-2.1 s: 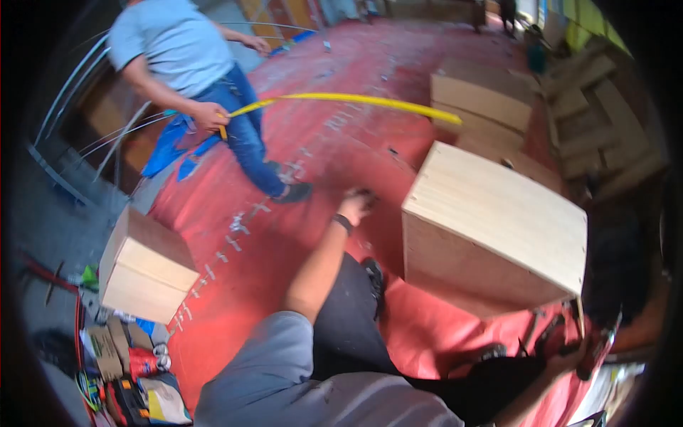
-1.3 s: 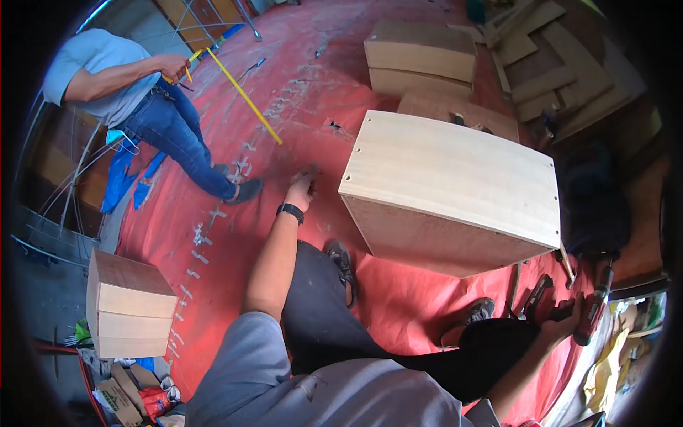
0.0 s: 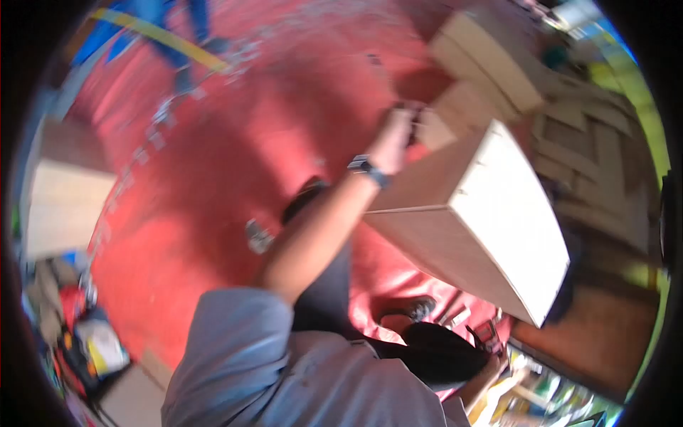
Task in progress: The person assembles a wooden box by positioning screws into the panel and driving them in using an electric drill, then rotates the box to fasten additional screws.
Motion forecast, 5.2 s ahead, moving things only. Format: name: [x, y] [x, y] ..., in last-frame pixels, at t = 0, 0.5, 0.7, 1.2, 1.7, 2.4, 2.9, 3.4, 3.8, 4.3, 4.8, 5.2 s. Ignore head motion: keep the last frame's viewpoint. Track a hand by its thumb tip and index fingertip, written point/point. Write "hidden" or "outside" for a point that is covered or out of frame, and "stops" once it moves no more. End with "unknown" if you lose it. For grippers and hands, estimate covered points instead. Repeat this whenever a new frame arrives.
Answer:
red cordless drill: [491, 339] [485, 347] [485, 345] [485, 343] [487, 345] [496, 349] [498, 348] [499, 347] [501, 346] [515, 359] [520, 338] [515, 348]
left hand: [416, 108]/[424, 114] [414, 96]/[427, 98] [460, 131]/[470, 140] [426, 145]/[431, 130] [482, 114]/[475, 82] [410, 160]/[410, 157] [406, 165]/[407, 161] [400, 162]/[410, 162] [412, 166]/[412, 164] [522, 130]/[510, 115] [531, 134]/[526, 123] [533, 135]/[532, 128]
right hand: [502, 350]/[500, 349] [503, 354]/[501, 351] [502, 352]/[501, 349] [502, 348]/[502, 346] [501, 348]/[502, 347] [505, 340]/[507, 342] [512, 314]/[513, 317] [511, 320]/[510, 324] [505, 338]/[505, 342] [514, 346]/[512, 348] [518, 329]/[517, 328] [514, 339]/[516, 337]

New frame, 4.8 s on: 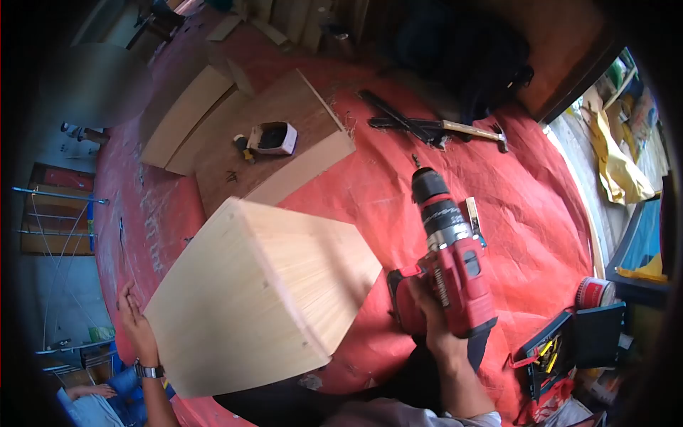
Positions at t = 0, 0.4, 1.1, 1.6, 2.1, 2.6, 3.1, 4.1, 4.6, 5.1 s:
red cordless drill: [454, 267] [493, 254] [499, 277] [520, 258] outside outside outside hidden outside [103, 399]
left hand: [130, 297]/[130, 285] [129, 297]/[128, 283] [141, 170]/[143, 131] outside/[337, 423] [295, 426]/[302, 419] outside outside [149, 361]/[148, 358] [167, 358]/[168, 358] [150, 368]/[149, 358]
right hand: [415, 284]/[426, 268] [455, 274]/[464, 254] [469, 274]/[476, 245] [470, 273]/[487, 246] outside outside outside outside outside [120, 416]/[110, 394]

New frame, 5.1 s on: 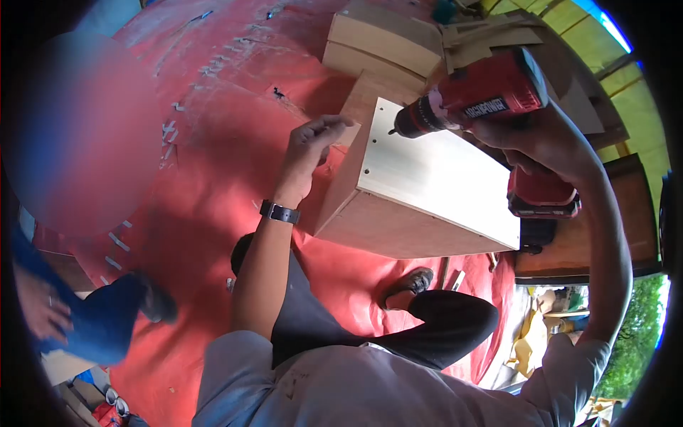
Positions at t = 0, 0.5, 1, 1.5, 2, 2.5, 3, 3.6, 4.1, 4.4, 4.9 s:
red cordless drill: [480, 98] [455, 93] [448, 95] [438, 85] [445, 89] [445, 74] [448, 71] [445, 88] [460, 88] [525, 121] [576, 215]
short metal screw: hidden hidden hidden hidden hidden hidden hidden [378, 143] [379, 139] [380, 137] [406, 168]
left hand: [341, 126]/[350, 122] [374, 139]/[380, 132] [371, 138]/[380, 131] [374, 140]/[380, 134] [375, 106]/[384, 109] [449, 117]/[435, 75] [453, 117]/[436, 71] [383, 135]/[383, 102] [377, 153]/[378, 141] [384, 144]/[381, 135] [425, 137]/[419, 120]
right hand: [475, 132]/[473, 112] [448, 132]/[448, 111] [455, 143]/[442, 105] [477, 113]/[458, 77] [461, 140]/[470, 128] [463, 139]/[468, 119] [459, 135]/[472, 123] [467, 145]/[477, 132] [475, 144]/[485, 133] [517, 168]/[527, 155] [563, 249]/[569, 217]

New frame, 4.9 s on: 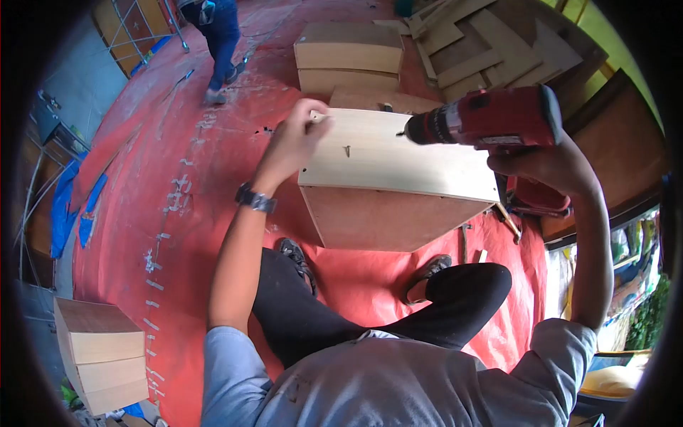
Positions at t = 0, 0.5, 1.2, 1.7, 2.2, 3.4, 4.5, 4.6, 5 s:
red cordless drill: [496, 120] [611, 157] [478, 247] [472, 241] [459, 258] [356, 91] [309, 34] [304, 36] [301, 35]
black screw: hidden [262, 233] [343, 212] [350, 211] [345, 203] [299, 142] hidden hidden hidden
left hand: [327, 122]/[324, 111] [257, 232]/[262, 223] [322, 208]/[330, 206] [323, 207]/[336, 209] [337, 218]/[345, 210] [316, 160]/[320, 139] [302, 28]/[291, 55] [288, 19]/[289, 50] [272, 34]/[281, 57]
right hand: [496, 163]/[492, 127] [584, 162]/[582, 141] [463, 285]/[473, 243] [456, 282]/[470, 235] [452, 274]/[446, 241] [365, 125]/[363, 89] [344, 85]/[352, 66] [341, 88]/[350, 67] [340, 85]/[353, 60]

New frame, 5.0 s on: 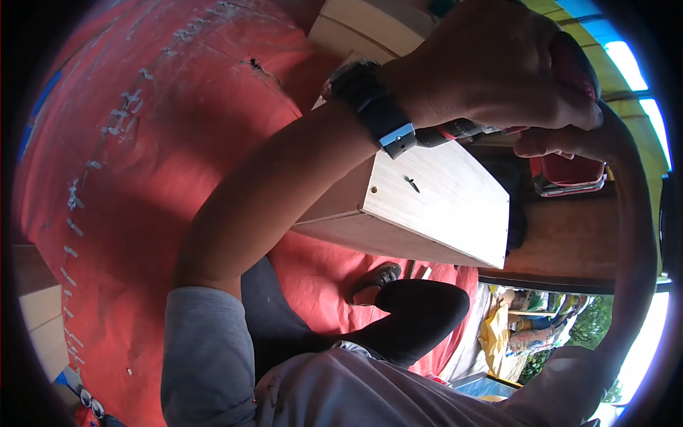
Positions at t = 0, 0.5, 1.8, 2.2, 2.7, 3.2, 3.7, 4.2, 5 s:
red cordless drill: [563, 85] [559, 85] [541, 82] [536, 85] [533, 71] [592, 250] [570, 260] [566, 250] [562, 230]
left hand: [603, 101]/[567, 113] [588, 106]/[562, 86] [559, 108]/[531, 75] [556, 113]/[529, 80] [384, 35]/[359, 36] [172, 267]/[169, 249] [358, 267]/[361, 240] [417, 280]/[426, 268] [488, 221]/[503, 219]
right hand: [520, 151]/[534, 125] [515, 151]/[531, 126] [501, 151]/[515, 90] [496, 154]/[510, 94] [528, 164]/[525, 92] [569, 275]/[584, 240] [557, 278]/[567, 255] [555, 268]/[558, 245] [554, 260]/[559, 256]

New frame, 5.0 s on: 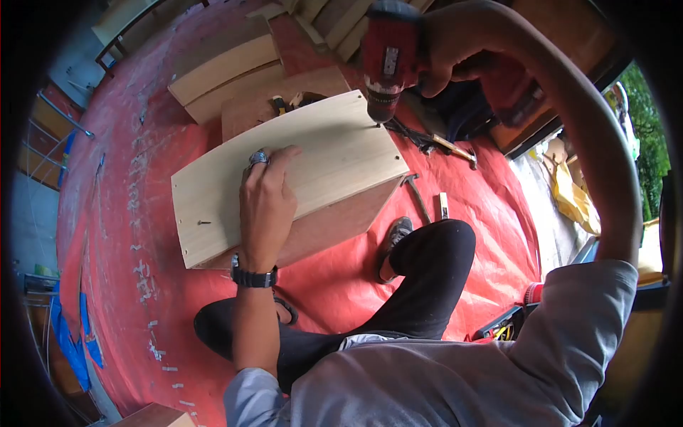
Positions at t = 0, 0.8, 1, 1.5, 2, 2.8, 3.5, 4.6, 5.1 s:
red cordless drill: [391, 56] [383, 54] [385, 60] [398, 57] [399, 58] [419, 36] [420, 110] [495, 188] [486, 205]
black screw: hidden hidden hidden hidden hidden hidden hidden [337, 164] [327, 174]
left hand: [276, 173]/[293, 150] [275, 181]/[286, 157] [272, 181]/[286, 158] [276, 184]/[284, 161] [282, 181]/[285, 161] [272, 180]/[283, 156] [320, 165]/[306, 144] [336, 174]/[325, 133] [345, 181]/[345, 143]
right hand: [433, 96]/[443, 82] [416, 93]/[426, 81] [409, 104]/[424, 95] [427, 103]/[434, 90] [432, 105]/[437, 89] [443, 94]/[447, 80] [430, 153]/[414, 117] [476, 226]/[481, 189] [470, 249]/[476, 211]

